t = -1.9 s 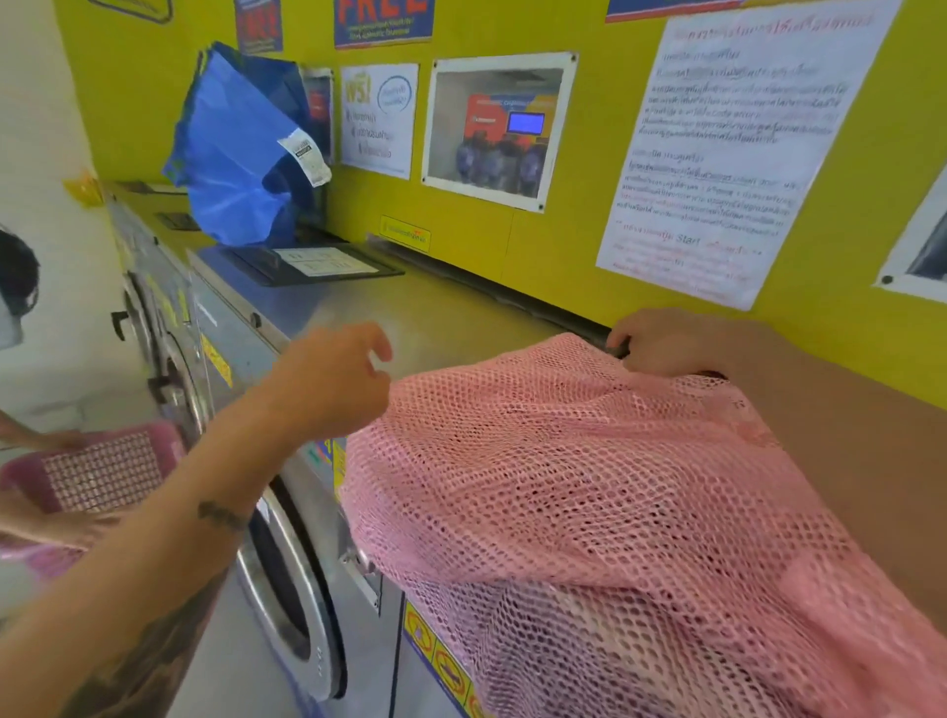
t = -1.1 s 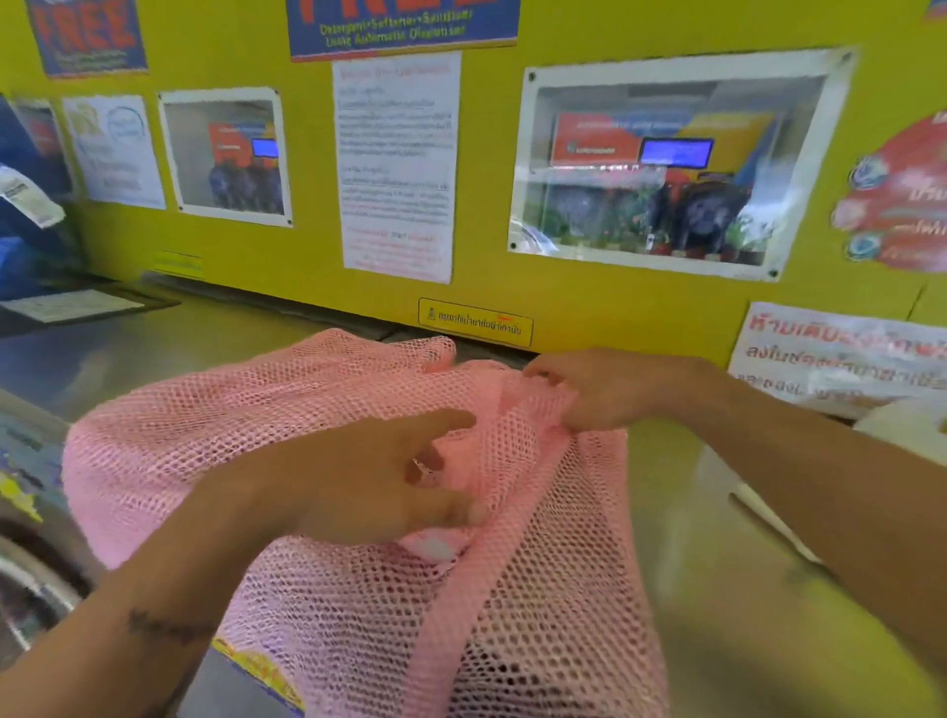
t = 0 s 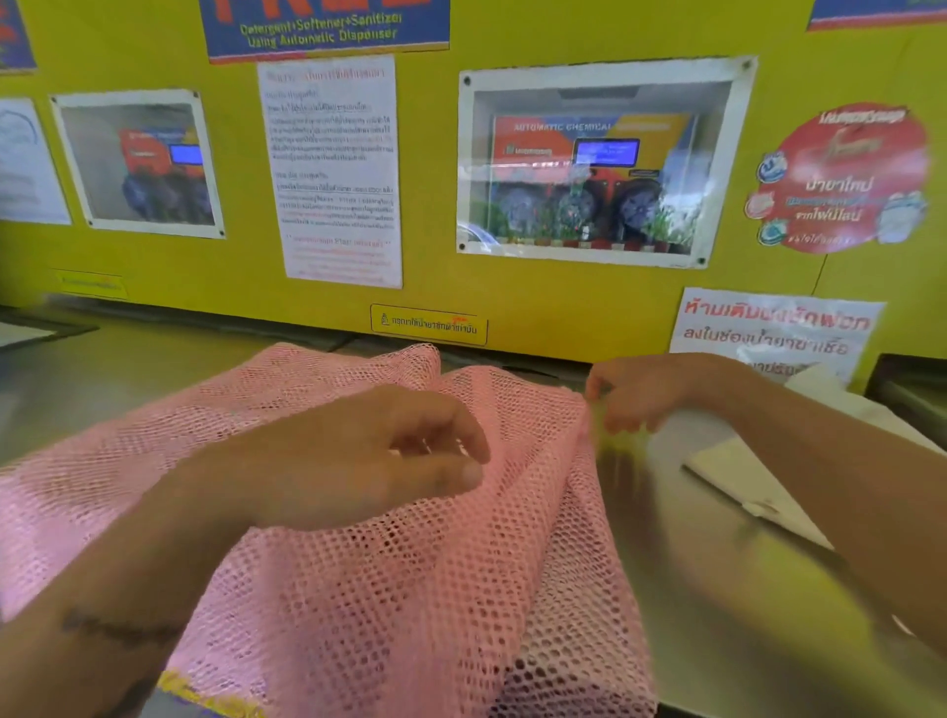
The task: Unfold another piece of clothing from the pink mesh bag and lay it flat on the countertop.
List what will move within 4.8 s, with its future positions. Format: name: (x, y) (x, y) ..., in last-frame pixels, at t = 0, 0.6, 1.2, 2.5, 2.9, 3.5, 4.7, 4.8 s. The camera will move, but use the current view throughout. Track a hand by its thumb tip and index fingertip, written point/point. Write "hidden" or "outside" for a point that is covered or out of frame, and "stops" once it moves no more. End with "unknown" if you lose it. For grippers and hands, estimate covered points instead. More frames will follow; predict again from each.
pink mesh laundry bag: (370, 548) (354, 491) (359, 486) (385, 550) (336, 583) (147, 514) (189, 500) (189, 500)
left hand: (505, 484)/(506, 469) (539, 489)/(531, 480) (655, 552)/(655, 496) (607, 573)/(622, 524) (445, 538)/(446, 448) (59, 436)/(77, 396) (262, 376)/(288, 369) (316, 362)/(342, 358)
right hand: (604, 431)/(596, 414) (642, 417)/(623, 424) (633, 402)/(631, 408) (650, 485)/(592, 452) (553, 355)/(543, 357) (279, 282)/(273, 286) (419, 382)/(407, 349) (466, 384)/(452, 351)

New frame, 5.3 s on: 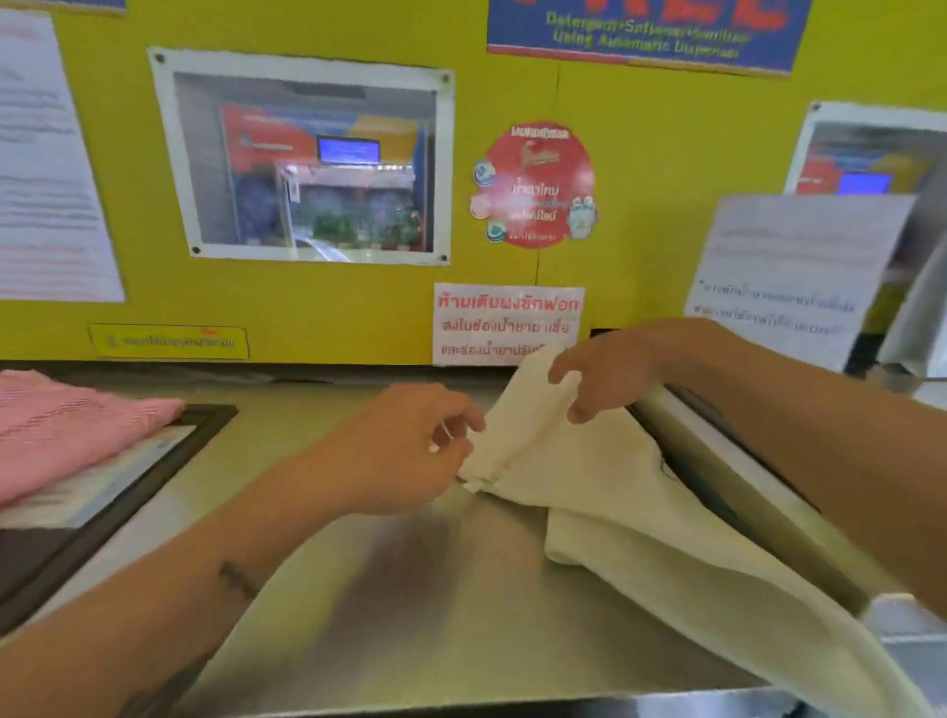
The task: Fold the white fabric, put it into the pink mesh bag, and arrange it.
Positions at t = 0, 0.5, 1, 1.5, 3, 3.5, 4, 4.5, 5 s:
pink mesh laundry bag: (67, 429) (67, 429) (67, 429) (67, 429) (67, 429) (67, 429) (67, 429) outside outside
white fabric: (644, 526) (605, 523) (363, 519) (304, 476) outside outside outside outside outside
left hand: (471, 440)/(487, 424) (444, 469)/(433, 446) (177, 426)/(185, 421) (224, 441)/(202, 379) outside outside outside outside outside
right hand: (565, 411)/(550, 375) (507, 467)/(501, 409) (285, 455)/(280, 440) (302, 370)/(324, 342) outside outside outside outside outside

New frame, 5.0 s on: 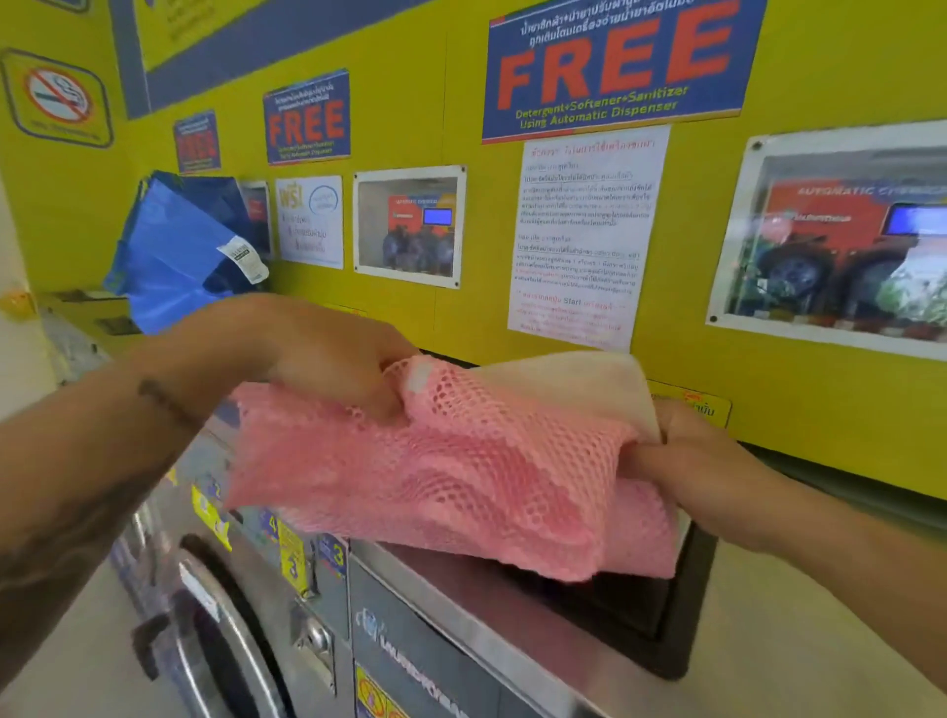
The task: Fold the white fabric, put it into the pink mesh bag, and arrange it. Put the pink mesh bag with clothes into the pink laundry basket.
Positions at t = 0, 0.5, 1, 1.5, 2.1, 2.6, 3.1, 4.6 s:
pink mesh laundry bag: (444, 474) (549, 460) (548, 458) (527, 458) (532, 459) (504, 476) outside outside
left hand: (407, 426)/(435, 423) (509, 396)/(499, 387) (484, 463)/(484, 431) (462, 434)/(464, 426) (476, 435)/(477, 421) (437, 449)/(470, 417) outside outside
right hand: (585, 469)/(572, 446) (615, 439)/(638, 371) (660, 414)/(688, 384) (562, 441)/(562, 418) (596, 460)/(626, 423) (605, 481)/(621, 419) outside outside

